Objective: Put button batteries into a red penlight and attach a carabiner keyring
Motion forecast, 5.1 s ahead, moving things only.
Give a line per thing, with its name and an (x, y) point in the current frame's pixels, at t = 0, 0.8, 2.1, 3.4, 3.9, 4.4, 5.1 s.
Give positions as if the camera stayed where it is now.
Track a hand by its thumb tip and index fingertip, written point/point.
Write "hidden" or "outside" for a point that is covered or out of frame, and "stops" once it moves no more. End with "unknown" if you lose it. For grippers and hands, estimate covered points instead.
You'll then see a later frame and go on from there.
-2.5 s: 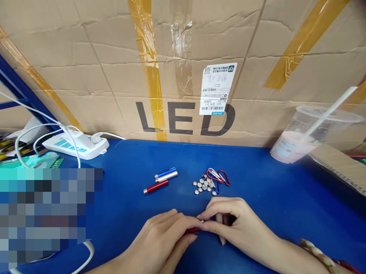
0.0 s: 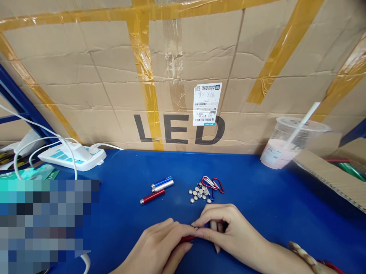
red penlight body: (186, 238) (187, 238) (187, 238) (177, 223) (179, 227) stops
silver penlight end cap: (196, 228) (196, 228) (196, 228) (200, 206) (198, 209) stops
left hand: (189, 240)/(199, 235) (187, 242)/(201, 235) (187, 241)/(201, 234) (180, 224)/(192, 210) (180, 229)/(193, 218) (181, 229)/(192, 221) (183, 231)/(192, 226)
right hand: (192, 232)/(190, 232) (192, 237)/(190, 232) (191, 233)/(190, 231) (200, 206)/(197, 208) (199, 207)/(196, 211) stops

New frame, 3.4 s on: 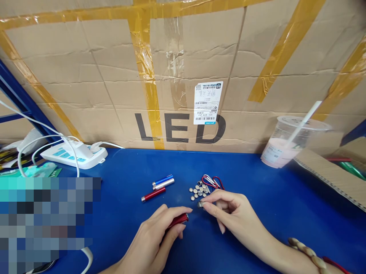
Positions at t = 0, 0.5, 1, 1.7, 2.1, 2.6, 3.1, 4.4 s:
red penlight body: (178, 220) (179, 224) (180, 226) (181, 226) (180, 225) (180, 225) (180, 227) (180, 230)
silver penlight end cap: (200, 204) (199, 206) (199, 207) (199, 208) (199, 209) (198, 211) (197, 212) (197, 214)
left hand: (180, 221)/(192, 208) (181, 226)/(194, 216) (182, 226)/(193, 218) (183, 227)/(193, 223) (182, 225)/(193, 221) (184, 228)/(193, 219) (187, 231)/(195, 220) (186, 230)/(188, 232)
right hand: (200, 203)/(197, 206) (199, 205)/(196, 208) (199, 205)/(197, 209) (198, 205)/(197, 210) (198, 206)/(196, 211) (198, 209)/(196, 213) (196, 210)/(195, 213) (196, 212)/(195, 216)

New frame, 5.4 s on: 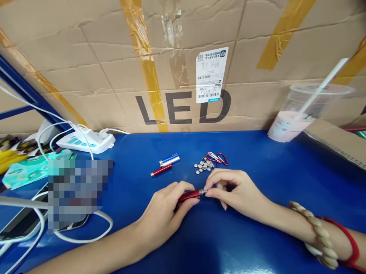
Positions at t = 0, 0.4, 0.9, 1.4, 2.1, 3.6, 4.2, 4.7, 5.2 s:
red penlight body: (189, 196) (194, 202) (198, 202) (194, 199) (178, 184) (176, 194) (181, 199) (189, 191) (179, 200)
silver penlight end cap: (202, 193) (206, 201) (204, 202) (203, 197) (186, 177) (181, 180) (188, 185) (196, 186) (181, 187)
red carabiner keyring: (222, 158) (222, 158) (222, 158) (222, 158) (218, 159) (198, 193) (198, 198) (206, 187) (204, 195)
left hand: (194, 195)/(194, 197) (199, 202)/(198, 208) (200, 204)/(198, 207) (199, 203)/(207, 197) (185, 181)/(187, 181) (191, 188)/(185, 197) (195, 193)/(185, 202) (194, 190)/(188, 205) (193, 192)/(183, 197)
right hand: (202, 190)/(205, 193) (200, 201)/(207, 203) (202, 199)/(213, 219) (202, 196)/(208, 216) (214, 162)/(217, 160) (200, 201)/(192, 188) (199, 204)/(197, 201) (203, 189)/(196, 188) (198, 198)/(201, 201)

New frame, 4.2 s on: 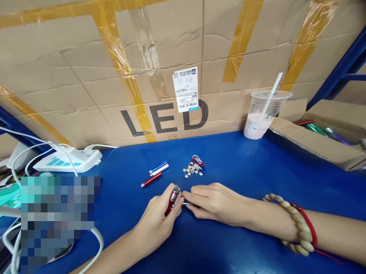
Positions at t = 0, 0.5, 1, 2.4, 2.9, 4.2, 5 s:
red penlight body: (170, 205) (177, 195) (169, 205) (177, 200) (179, 197) (149, 161) (131, 166)
silver penlight end cap: (176, 190) (183, 190) (170, 193) (185, 194) (184, 194) hidden hidden
red carabiner keyring: (188, 201) (193, 189) (192, 197) (186, 188) (183, 188) (155, 158) hidden
left hand: (184, 196)/(175, 206) (181, 194)/(178, 209) (181, 195)/(173, 202) (186, 198)/(183, 209) (182, 195)/(181, 213) (154, 158)/(162, 155) (138, 161)/(141, 158)
right hand: (187, 206)/(187, 205) (190, 191)/(185, 192) (186, 201)/(191, 204) (193, 191)/(182, 185) (190, 192)/(180, 185) (191, 192)/(179, 191) (192, 198)/(181, 201)

